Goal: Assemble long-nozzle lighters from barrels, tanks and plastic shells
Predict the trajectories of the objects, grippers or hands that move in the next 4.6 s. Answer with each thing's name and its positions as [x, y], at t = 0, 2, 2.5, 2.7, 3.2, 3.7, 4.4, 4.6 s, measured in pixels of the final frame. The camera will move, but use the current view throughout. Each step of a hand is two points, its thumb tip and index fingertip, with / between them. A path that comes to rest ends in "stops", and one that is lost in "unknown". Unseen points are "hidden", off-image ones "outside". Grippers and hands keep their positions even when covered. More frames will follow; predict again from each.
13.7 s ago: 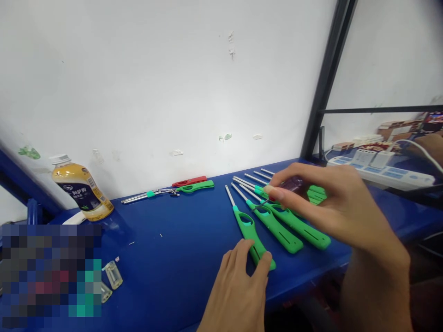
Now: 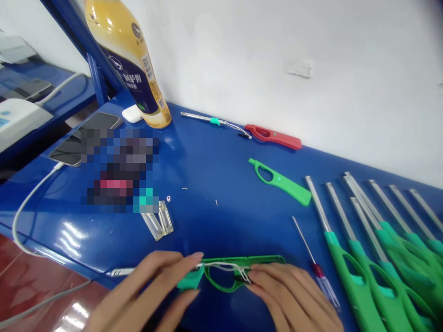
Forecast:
green lighter shell base half: hidden [246, 267] [249, 266] [250, 267] [254, 267] [253, 261] stops
metal barrel with teal collar and wires: hidden [157, 270] [159, 269] [159, 270] [162, 272] [162, 266] [165, 265] [166, 265]
teal plastic trigger: hidden [232, 283] [234, 283] [237, 286] [243, 290] [240, 275] [239, 271] [239, 271]

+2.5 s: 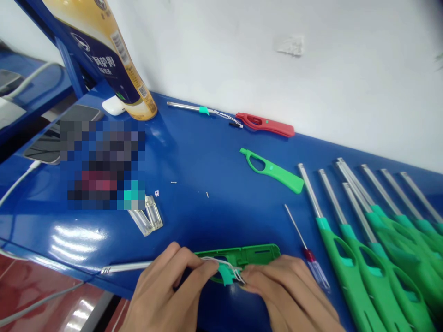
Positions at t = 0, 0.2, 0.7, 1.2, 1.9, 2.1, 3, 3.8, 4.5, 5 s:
green lighter shell base half: [240, 256] [241, 257] [245, 257] [244, 251] [246, 251] [246, 251] [245, 250] [249, 253] [250, 256] [251, 258]
metal barrel with teal collar and wires: [147, 266] [147, 266] [150, 268] [149, 262] [153, 261] [153, 261] [146, 262] [155, 257] [159, 257] [161, 257]
teal plastic trigger: [226, 274] [228, 276] [233, 280] [231, 265] [230, 262] [230, 261] [229, 260] [234, 261] [236, 265] [237, 267]
left hand: [184, 270]/[213, 265] [189, 269]/[215, 269] [195, 268]/[222, 269] [196, 259]/[222, 257] [197, 257]/[221, 254] [197, 256]/[222, 252] [198, 254]/[217, 253] [204, 255]/[222, 254] [206, 257]/[226, 257] [223, 269]/[234, 262]

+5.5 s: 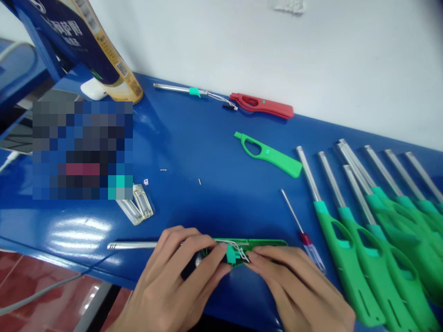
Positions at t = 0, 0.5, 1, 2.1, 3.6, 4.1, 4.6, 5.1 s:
green lighter shell base half: [248, 245] [246, 242] [244, 242] [237, 248] [246, 253] [244, 251] stops
metal barrel with teal collar and wires: [152, 244] [151, 246] [151, 247] [170, 246] [175, 247] [172, 245] stops
left hand: [214, 257]/[225, 249] [213, 256]/[223, 245] [214, 256]/[223, 246] [175, 250]/[192, 247] [174, 249]/[193, 247] [164, 252]/[181, 243] [86, 214]/[95, 200] [93, 204]/[105, 189]
right hand: [269, 265]/[249, 263] [263, 257]/[246, 258] [259, 257]/[245, 256] [221, 272]/[213, 253] [212, 267]/[199, 252] unknown

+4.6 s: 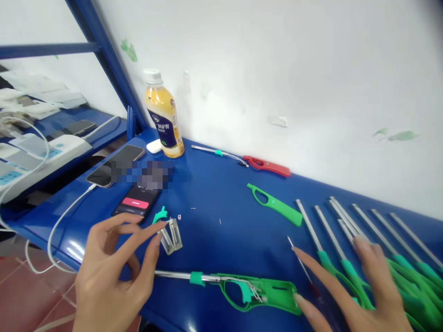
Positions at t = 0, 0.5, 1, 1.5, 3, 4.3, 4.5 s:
clear plastic gas tank: [176, 234] [176, 234] [176, 234] [183, 222] [271, 286] [283, 301] [281, 300]
tiny white valve clip: [179, 217] [179, 217] [179, 217] hidden [259, 274] [269, 294] [270, 295]
left hand: [155, 235]/[163, 225] [152, 229]/[156, 218] [147, 232]/[154, 224] [170, 224]/[166, 212] [266, 273]/[257, 273] [282, 296]/[268, 288] [281, 297]/[269, 288]
right hand: [306, 285]/[311, 255] [299, 277]/[282, 238] [199, 241]/[203, 228] [183, 231]/[188, 210] [279, 301]/[266, 274] [292, 308]/[281, 299] [290, 307]/[278, 298]

